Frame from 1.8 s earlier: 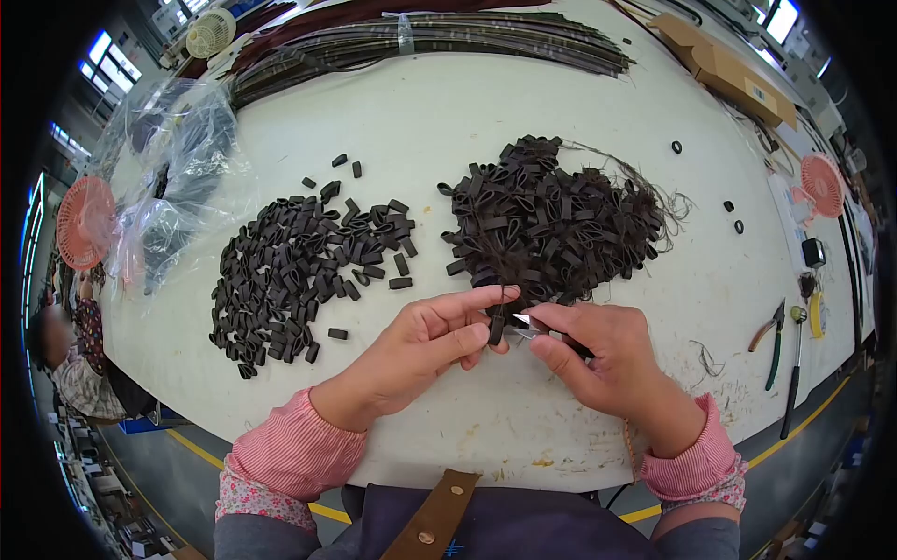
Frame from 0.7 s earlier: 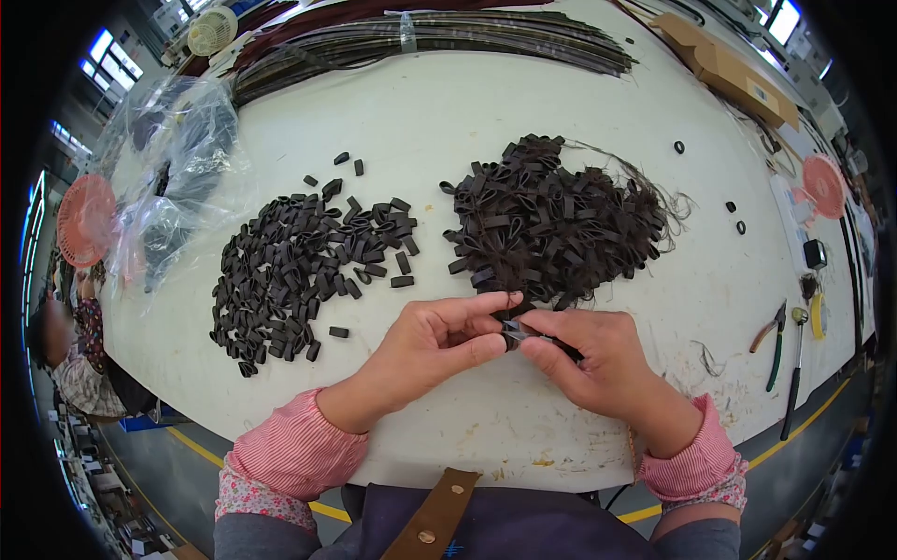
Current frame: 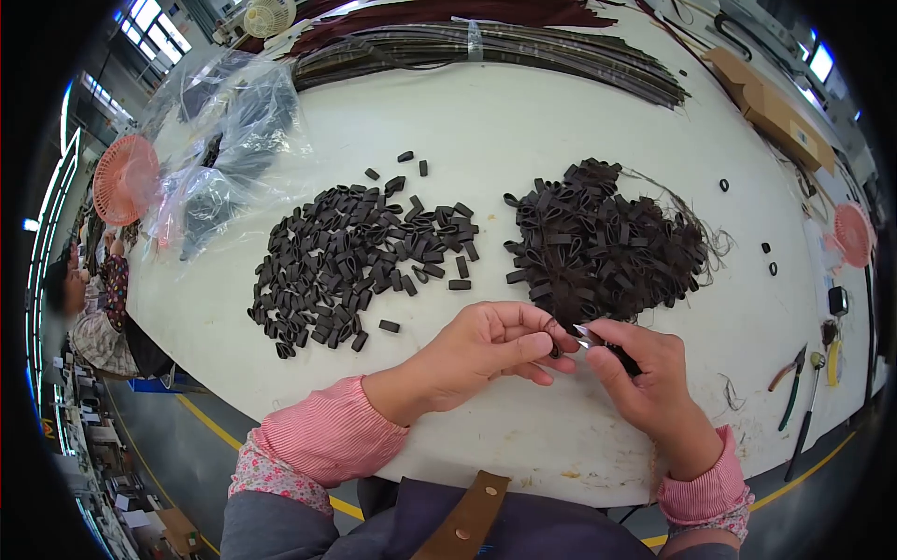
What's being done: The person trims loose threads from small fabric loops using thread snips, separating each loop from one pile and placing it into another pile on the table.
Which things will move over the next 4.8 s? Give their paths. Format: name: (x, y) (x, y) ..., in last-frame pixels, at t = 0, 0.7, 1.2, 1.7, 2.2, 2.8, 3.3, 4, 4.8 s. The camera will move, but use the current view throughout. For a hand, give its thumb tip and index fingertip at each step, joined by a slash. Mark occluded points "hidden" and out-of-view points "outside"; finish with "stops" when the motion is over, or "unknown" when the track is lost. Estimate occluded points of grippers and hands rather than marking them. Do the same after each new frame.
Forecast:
black thread snips: (603, 346) (585, 354) (581, 353) (597, 338) (606, 332) (585, 353) (581, 351) (591, 353) (609, 336)
small dark fabric loop: hidden hidden hidden hidden (552, 343) (558, 347) (557, 346) (555, 348) (454, 280)
left hand: (552, 339)/(568, 335) (557, 368)/(576, 314) (553, 369)/(577, 320) (531, 331)/(539, 310) (548, 356)/(559, 334) (559, 358)/(574, 307) (559, 363)/(574, 310) (554, 345)/(577, 308) (529, 333)/(528, 316)
right hand: (592, 352)/(593, 328) (576, 364)/(583, 340) (580, 362)/(584, 341) (585, 348)/(593, 322) (593, 343)/(600, 314) (578, 363)/(582, 338) (578, 360)/(582, 340) (577, 357)/(571, 343) (594, 340)/(594, 319)

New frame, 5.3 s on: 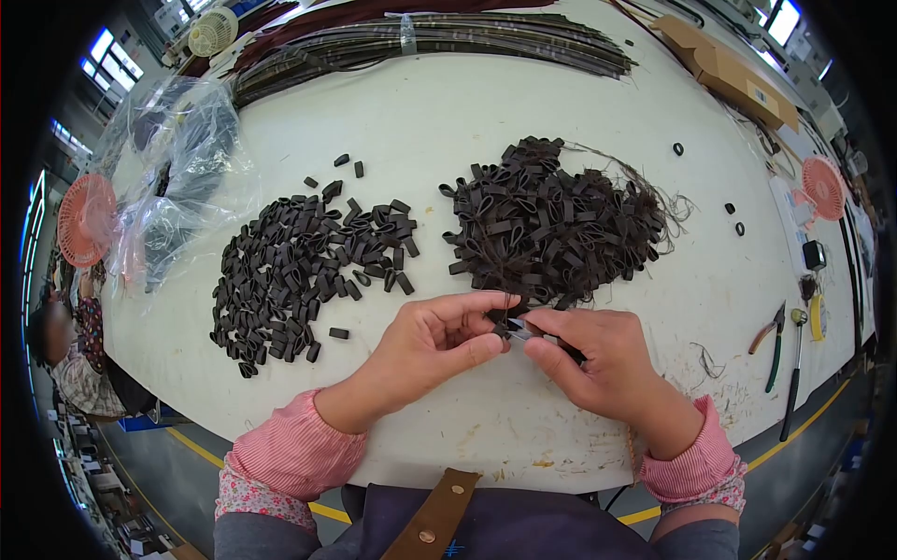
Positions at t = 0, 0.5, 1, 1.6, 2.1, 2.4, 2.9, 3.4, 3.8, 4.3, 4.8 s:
black thread snips: (544, 336) (535, 337) (549, 330) (542, 338) (559, 321) (548, 329) (545, 322) (547, 324) (541, 338) (545, 336) (528, 335)
small dark fabric loop: (500, 330) (504, 339) (496, 330) (500, 339) (413, 263) (415, 268) (418, 278) stops
left hand: (503, 344)/(513, 298) (506, 348)/(515, 299) (498, 339)/(516, 285) (500, 339)/(525, 295) (427, 287)/(445, 245) (474, 314)/(475, 292) (489, 330)/(485, 310) (492, 341)/(496, 318) (516, 360)/(529, 348) (506, 343)/(514, 299) (509, 352)/(521, 304)
right hand: (532, 347)/(535, 321) (527, 347)/(531, 325) (537, 337)/(535, 318) (526, 339)/(520, 343) (541, 326)/(538, 307) (531, 339)/(529, 314) (533, 329)/(535, 305) (532, 339)/(531, 307) (521, 358)/(523, 318) (534, 346)/(534, 319) (531, 346)/(529, 322)

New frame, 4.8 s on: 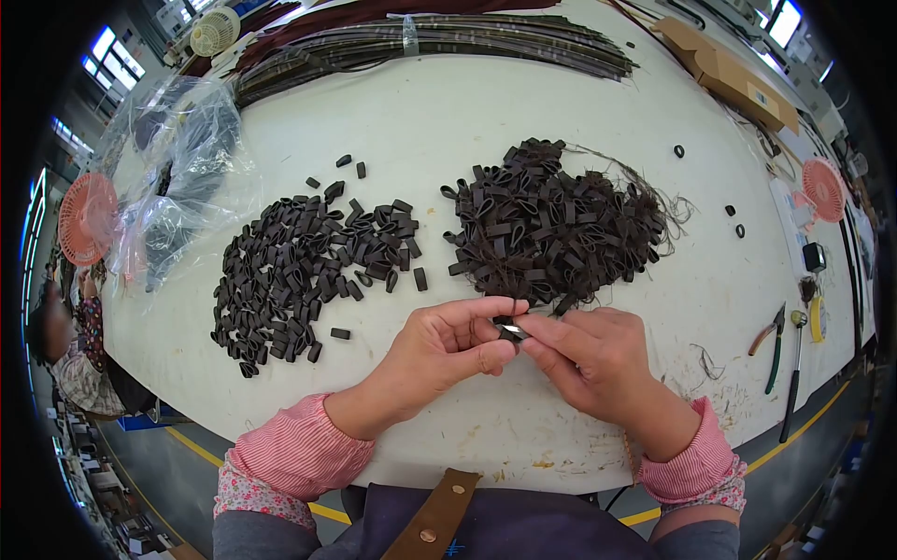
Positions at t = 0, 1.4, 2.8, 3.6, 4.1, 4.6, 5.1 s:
black thread snips: (530, 336) (551, 328) (563, 333) (536, 344) (560, 327) (551, 338) (570, 316)
small dark fabric loop: (506, 332) (496, 327) (415, 265) stops
small dark fabric loop: hidden hidden (501, 323) (506, 340) (496, 327) (503, 340) (508, 354)
left hand: (511, 353)/(522, 305) (491, 323)/(518, 290) (502, 340)/(516, 290) (511, 354)/(513, 284) (494, 330)/(512, 270) (499, 337)/(525, 284) (509, 360)/(523, 285)
right hand: (532, 347)/(531, 323) (535, 339)/(533, 318) (543, 347)/(543, 312) (528, 351)/(529, 326) (540, 337)/(539, 311) (529, 351)/(524, 323) (546, 331)/(545, 291)

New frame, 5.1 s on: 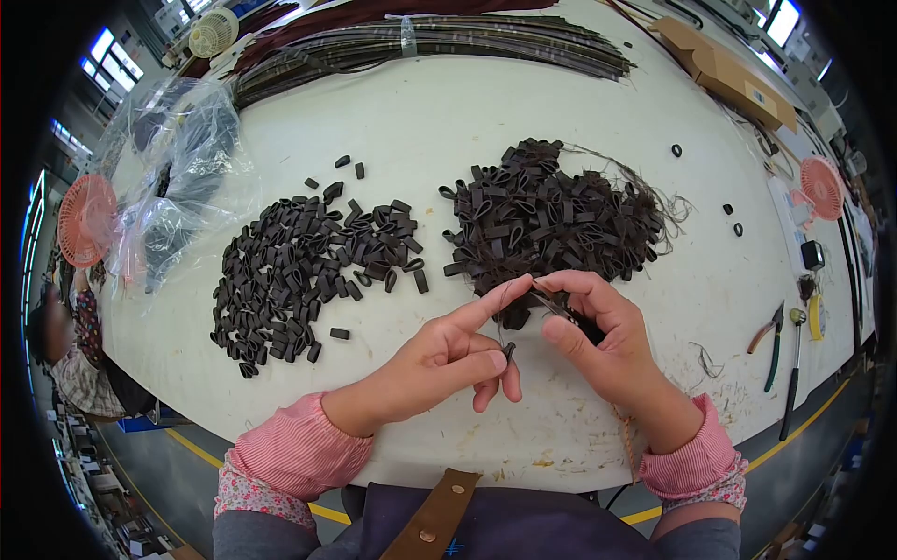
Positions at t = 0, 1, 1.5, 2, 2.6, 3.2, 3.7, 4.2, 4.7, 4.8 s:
black thread snips: (569, 315) (557, 356) (602, 305) (551, 328) (557, 328) (536, 348) (563, 323) (544, 344) (569, 323) (565, 332)
small dark fabric loop: hidden hidden hidden (496, 317) (499, 331) (506, 347) (496, 330) (504, 352) (507, 369) (509, 387)
left hand: (508, 359)/(522, 284) (513, 387)/(515, 285) (425, 294)/(441, 279) (498, 330)/(491, 313) (507, 353)/(516, 296) (510, 364)/(521, 298) (497, 339)/(514, 282) (507, 345)/(526, 293) (500, 367)/(525, 299) (500, 382)/(536, 321)
right hand: (545, 329)/(544, 290) (523, 370)/(521, 365) (582, 289)/(570, 268) (545, 337)/(527, 292) (540, 343)/(543, 302) (530, 357)/(528, 334) (548, 332)/(548, 304) (529, 356)/(522, 328) (539, 338)/(542, 298) (539, 337)/(539, 295)

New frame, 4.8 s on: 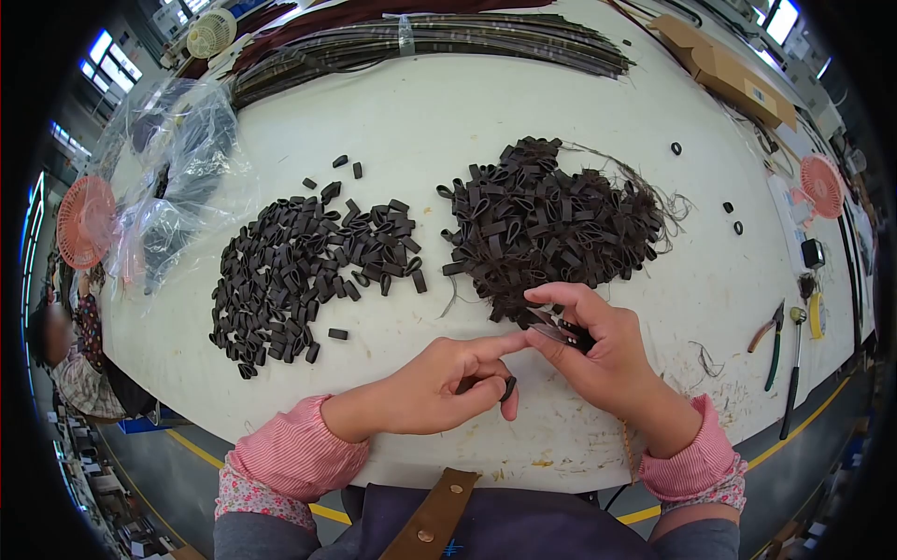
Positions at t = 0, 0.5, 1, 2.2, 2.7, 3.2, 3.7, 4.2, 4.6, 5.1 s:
black thread snips: (563, 332) (533, 346) (569, 334) (565, 331) (552, 337) (538, 341) (558, 331) (558, 330) (555, 318) (557, 317)
small dark fabric loop: hidden hidden (503, 326) (517, 357) (503, 330) (509, 338) (503, 335) (500, 336) hidden hidden
left hand: (499, 382)/(535, 321) (434, 281)/(450, 262) (498, 337)/(504, 326) (519, 369)/(532, 346) (510, 348)/(514, 284) (513, 354)/(518, 290) (501, 335)/(518, 281) (494, 331)/(518, 285) (464, 302)/(469, 273) (492, 334)/(485, 311)
right hand: (538, 337)/(538, 295) (538, 347)/(506, 313) (546, 339)/(529, 292) (538, 342)/(544, 313) (539, 346)/(537, 324) (534, 344)/(531, 328) (538, 340)/(534, 320) (541, 333)/(535, 318) (541, 324)/(540, 298) (540, 327)/(539, 297)

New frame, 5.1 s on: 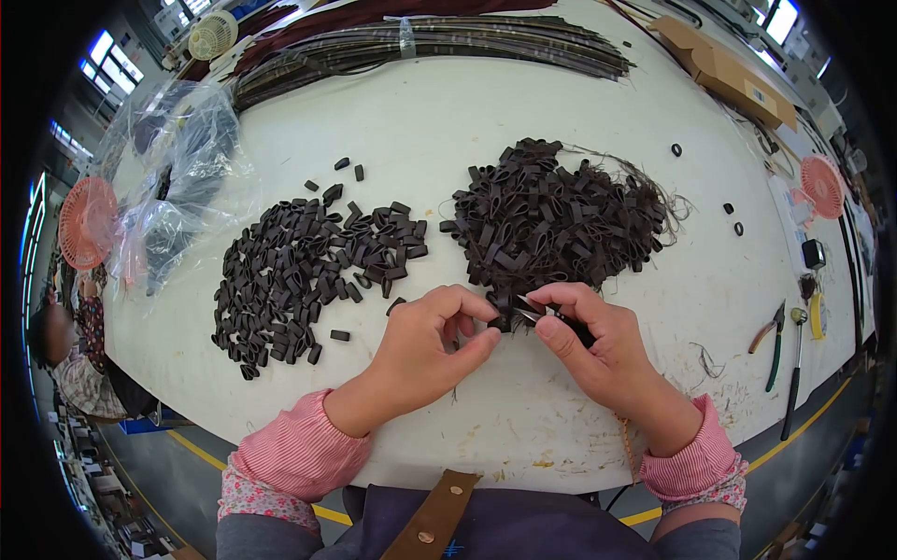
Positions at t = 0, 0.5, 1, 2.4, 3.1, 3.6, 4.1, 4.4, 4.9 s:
black thread snips: (556, 318) (563, 320) (547, 335) (537, 338) (538, 349) (560, 323) (542, 337) (542, 336) (530, 340)
small dark fabric loop: (500, 322) (504, 333) (504, 336) (505, 341) (449, 313) (410, 293) stops
small dark fabric loop: hidden hidden hidden hidden (488, 303) (499, 327) (503, 330) (504, 330) (508, 337)
left hand: (492, 336)/(485, 313) (503, 343)/(524, 306) (500, 338)/(523, 297) (513, 363)/(521, 299) (485, 315)/(485, 294) (506, 340)/(515, 316) (502, 342)/(518, 297) (503, 345)/(519, 298) (512, 355)/(525, 306)
right hand: (540, 328)/(539, 298) (546, 333)/(544, 302) (537, 339)/(533, 319) (533, 346)/(530, 326) (530, 361)/(516, 320) (539, 337)/(543, 300) (538, 341)/(537, 321) (537, 339)/(536, 324) (532, 345)/(531, 323)

